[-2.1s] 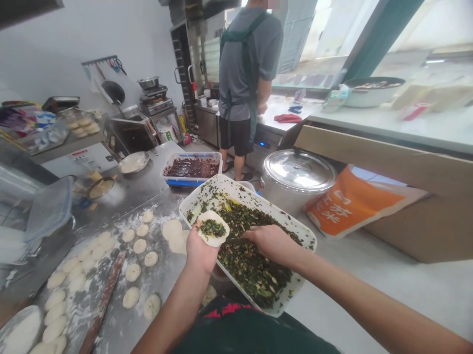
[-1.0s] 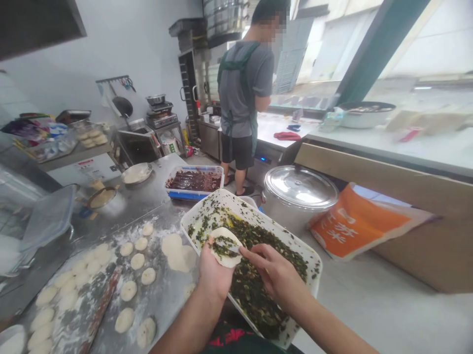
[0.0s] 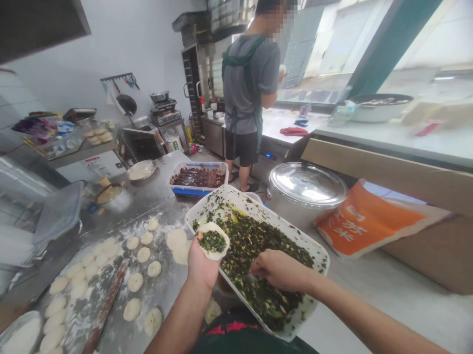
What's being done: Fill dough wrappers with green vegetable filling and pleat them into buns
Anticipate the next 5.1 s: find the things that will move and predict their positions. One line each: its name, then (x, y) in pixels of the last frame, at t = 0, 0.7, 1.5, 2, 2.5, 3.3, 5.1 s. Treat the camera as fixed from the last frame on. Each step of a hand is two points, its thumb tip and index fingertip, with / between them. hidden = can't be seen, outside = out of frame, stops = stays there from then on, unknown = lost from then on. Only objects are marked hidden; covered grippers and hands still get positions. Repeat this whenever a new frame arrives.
dough wrapper made into a bun: (213, 241) (231, 242) (226, 243) (228, 245) (235, 248) (243, 254) (245, 258)
flat metal filling spatula: (253, 276) (243, 242) (255, 251) (255, 250) (242, 255) (290, 271) (269, 278)
left hand: (204, 231)/(209, 222) (220, 229)/(228, 223) (215, 232)/(221, 227) (216, 232)/(222, 225) (223, 234)/(229, 229) (235, 238)/(243, 233) (240, 267)/(237, 239)
right hand: (266, 273)/(251, 277) (266, 256)/(245, 241) (286, 263)/(264, 249) (283, 259)/(266, 247) (262, 262)/(266, 266) (294, 262)/(292, 267) (247, 248)/(246, 242)

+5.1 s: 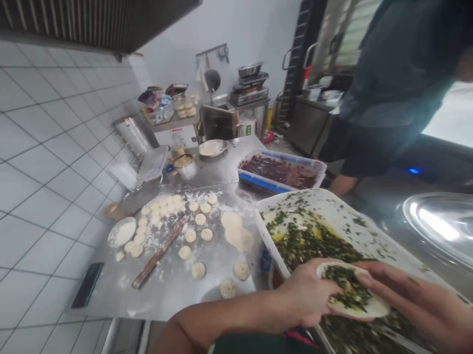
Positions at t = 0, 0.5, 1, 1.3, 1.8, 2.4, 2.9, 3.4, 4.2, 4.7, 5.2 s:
dough wrapper made into a bun: (352, 290) (345, 300) (351, 299) (368, 315) (371, 310) (374, 303) (367, 300) (383, 302) (386, 299) (388, 317) (385, 312)
left hand: (345, 296)/(345, 262) (336, 302)/(345, 285) (347, 303)/(357, 279) (357, 312)/(379, 295) (366, 301)/(376, 283) (389, 317)/(391, 292) (368, 306)/(383, 287) (385, 303)/(393, 290) (397, 290)/(395, 280) (387, 317)/(409, 305) (389, 291)/(403, 294)

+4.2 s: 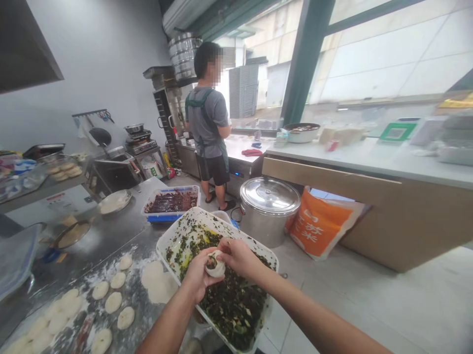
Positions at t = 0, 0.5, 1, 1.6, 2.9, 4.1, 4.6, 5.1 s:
dough wrapper made into a bun: (215, 265) (219, 275) (216, 274) (209, 273) (205, 272) (202, 275) (201, 265) (201, 255)
left hand: (215, 256)/(217, 249) (219, 276)/(224, 259) (213, 259)/(220, 255) (198, 248)/(212, 258) (192, 253)/(213, 259) (189, 259)/(203, 258) unknown
right hand: (222, 256)/(220, 254) (223, 265)/(218, 260) (220, 262)/(219, 263) (214, 265)/(215, 263) (211, 262)/(214, 266) (210, 264)/(210, 265) unknown

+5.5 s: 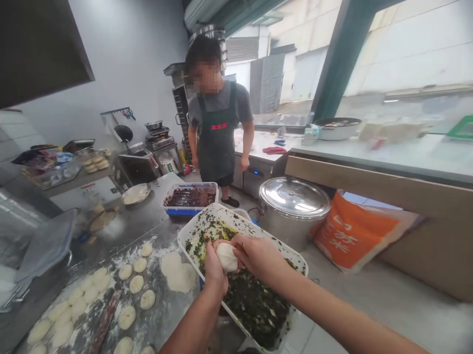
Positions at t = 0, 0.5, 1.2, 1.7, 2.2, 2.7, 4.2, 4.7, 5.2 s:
dough wrapper made into a bun: (226, 257) (226, 269) (222, 278) (222, 278) (219, 277) (219, 282) (235, 280) (240, 273) (244, 276)
left hand: (212, 239)/(229, 245) (213, 252)/(230, 256) (207, 259)/(228, 266) (207, 258)/(229, 270) (202, 258)/(226, 267) (205, 256)/(225, 272) (217, 253)/(242, 271) (221, 249)/(246, 260) (223, 255)/(248, 267)
right hand: (238, 249)/(237, 251) (237, 262)/(238, 270) (232, 269)/(234, 275) (232, 274)/(233, 280) (227, 265)/(228, 271) (223, 269)/(226, 276) (243, 264)/(242, 270) (251, 260)/(249, 267) (253, 266)/(253, 269)

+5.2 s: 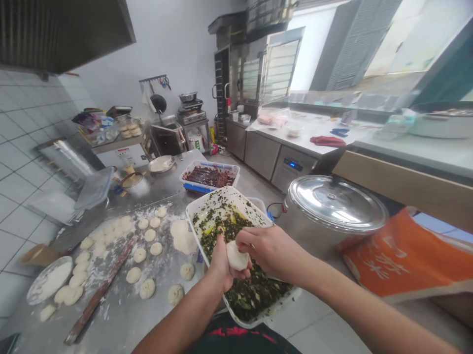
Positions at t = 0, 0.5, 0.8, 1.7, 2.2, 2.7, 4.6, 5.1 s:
dough wrapper made into a bun: (237, 256) (232, 254) (225, 256) (165, 275) (151, 259) (155, 264) stops
round dough wrapper: (179, 229) (179, 229) (179, 229) (179, 229) (179, 229) (182, 228) (183, 245) (181, 242)
left hand: (223, 232)/(245, 250) (215, 236)/(239, 248) (207, 239)/(225, 252) unknown
right hand: (247, 249)/(246, 252) (242, 246)/(243, 251) (228, 249)/(229, 256) (148, 288)/(139, 265) (142, 262)/(136, 254) (161, 228)/(163, 223) unknown

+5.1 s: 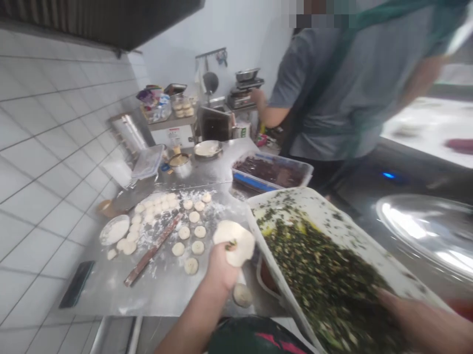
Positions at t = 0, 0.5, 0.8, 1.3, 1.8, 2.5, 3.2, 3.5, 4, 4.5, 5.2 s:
flat metal filling spatula: hidden hidden hidden (341, 279) (414, 264) (381, 316) (470, 326) (463, 304) (460, 330) (459, 334) outside
round dough wrapper: (236, 239) (237, 235) (238, 233) (256, 234) (304, 260) (274, 253) (281, 253) (316, 271) (305, 269) (292, 256) (294, 264)

